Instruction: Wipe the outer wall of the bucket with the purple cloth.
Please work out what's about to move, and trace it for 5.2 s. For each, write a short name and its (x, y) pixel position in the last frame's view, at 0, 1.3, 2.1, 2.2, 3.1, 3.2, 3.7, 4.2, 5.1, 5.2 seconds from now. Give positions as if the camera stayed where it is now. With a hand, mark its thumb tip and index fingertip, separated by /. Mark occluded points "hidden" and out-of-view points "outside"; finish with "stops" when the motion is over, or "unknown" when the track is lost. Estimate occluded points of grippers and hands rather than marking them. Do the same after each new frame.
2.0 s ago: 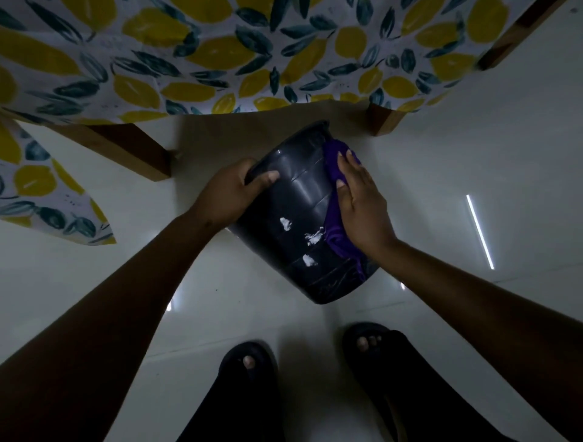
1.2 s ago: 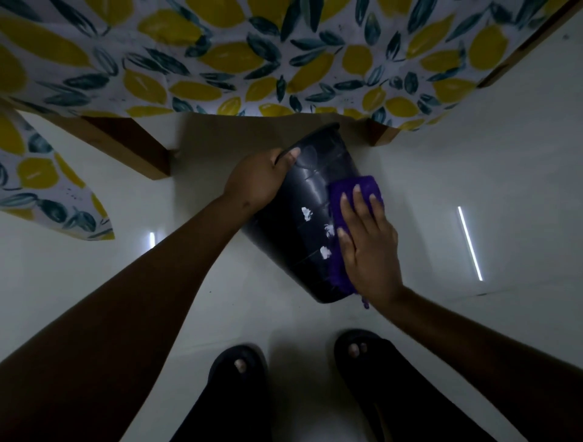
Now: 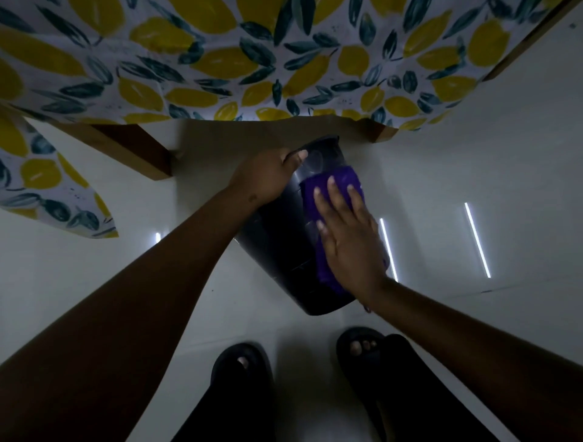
black plastic bucket: (308, 228) (297, 228) (302, 226) (300, 227) (304, 224) (304, 224) (310, 215) stops
purple cloth: (335, 221) (343, 231) (338, 231) (335, 227) (330, 223) (324, 217) (337, 225) (325, 213) (332, 222) (336, 219)
left hand: (303, 148)/(295, 159) (292, 166)/(278, 176) (291, 154)/(274, 172) (290, 154)/(274, 171) (295, 151)/(279, 168) (299, 152)/(286, 159) (286, 158)/(279, 166) (290, 152)/(282, 165) (296, 147)/(289, 160) (297, 143)/(292, 145)
right hand: (323, 223)/(320, 188) (343, 201)/(348, 175) (320, 240)/(317, 206) (326, 210)/(328, 181) (313, 247)/(308, 209) (308, 237)/(301, 199) (321, 241)/(312, 205) (312, 231)/(298, 198) (317, 256)/(299, 225) (321, 241)/(306, 211)

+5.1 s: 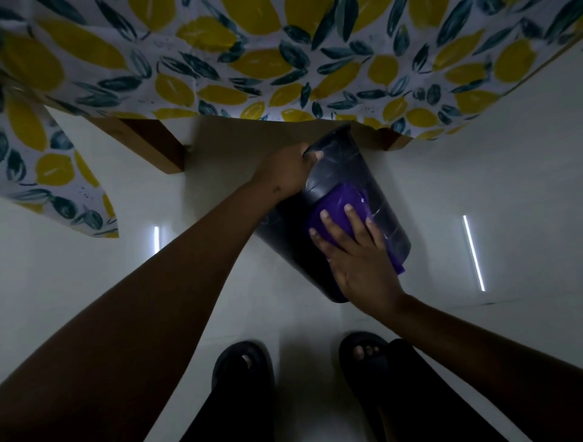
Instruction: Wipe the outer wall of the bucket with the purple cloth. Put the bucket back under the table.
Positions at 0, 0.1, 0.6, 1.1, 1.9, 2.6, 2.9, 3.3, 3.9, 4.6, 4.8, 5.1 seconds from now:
black plastic bucket: (331, 214) (327, 217) (334, 203) (333, 201) (329, 213) (332, 206) (329, 209) (331, 214) (318, 208) (309, 218) (310, 226) (303, 232)
purple cloth: (349, 225) (353, 223) (351, 221) (347, 223) (355, 214) (346, 229) (355, 215) (376, 208) (367, 229) (429, 147) (396, 209) (380, 223)
left hand: (319, 149)/(309, 162) (320, 146)/(313, 148) (304, 144)/(295, 162) (299, 147)/(290, 167) (314, 139)/(302, 148) (313, 156)/(303, 154) (315, 155)/(304, 150) (304, 169)/(300, 168) (324, 199)/(311, 193) (299, 299)/(307, 294) (297, 308)/(306, 301) (287, 315)/(298, 301)
right hand: (332, 259)/(316, 227) (337, 244)/(324, 213) (343, 247)/(321, 213) (334, 256)/(313, 222) (339, 232)/(334, 196) (322, 263)/(322, 223) (341, 218)/(344, 183) (373, 175)/(367, 167) (369, 194)/(374, 184) (420, 170)/(419, 161) (350, 228)/(349, 205) (379, 241)/(392, 208)

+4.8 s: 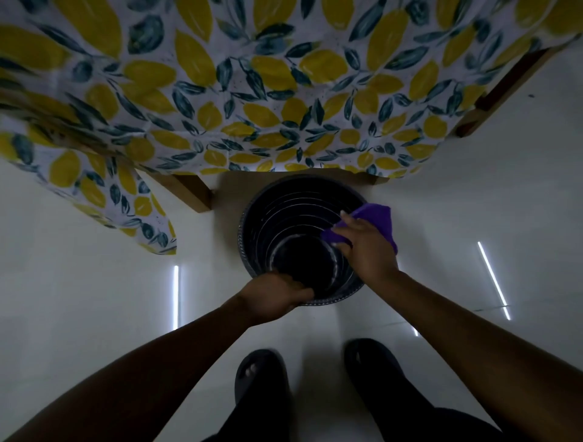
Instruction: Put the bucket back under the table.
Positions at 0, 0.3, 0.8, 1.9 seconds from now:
purple cloth: (367, 226) (358, 237) (369, 228) (353, 234)
left hand: (298, 301)/(305, 296) (292, 308)/(300, 299) (297, 331)/(292, 306) (265, 265)/(242, 232)
right hand: (335, 242)/(334, 225) (358, 250)/(366, 226) (385, 228)/(392, 218) (358, 248)/(368, 213)

